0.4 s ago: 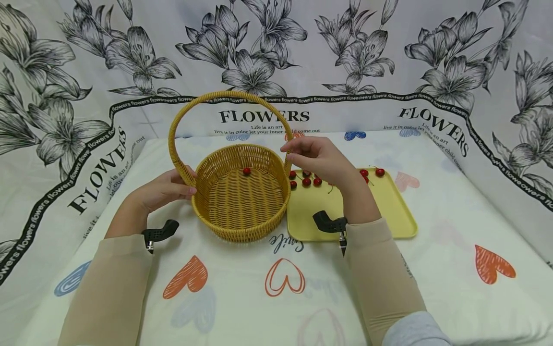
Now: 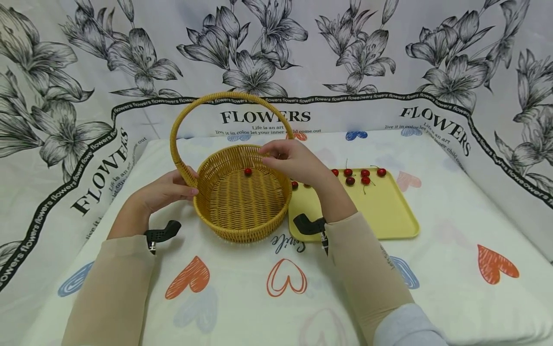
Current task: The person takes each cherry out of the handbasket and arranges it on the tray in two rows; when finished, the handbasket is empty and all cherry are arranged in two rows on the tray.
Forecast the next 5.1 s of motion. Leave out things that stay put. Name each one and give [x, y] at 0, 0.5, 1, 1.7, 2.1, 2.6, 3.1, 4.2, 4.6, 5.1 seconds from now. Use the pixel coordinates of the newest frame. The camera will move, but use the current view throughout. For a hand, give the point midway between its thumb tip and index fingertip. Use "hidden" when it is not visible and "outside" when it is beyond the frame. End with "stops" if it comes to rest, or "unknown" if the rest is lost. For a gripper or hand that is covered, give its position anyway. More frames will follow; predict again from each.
red cherry: [248, 172] [248, 172] [248, 172] [242, 174] [244, 175] [242, 173] [230, 166] [306, 157] [344, 150] [372, 156]
right hand: [254, 157] [227, 145] [237, 160] [236, 174] [236, 179] [235, 177] [223, 172] [298, 159] [336, 152] [364, 157]

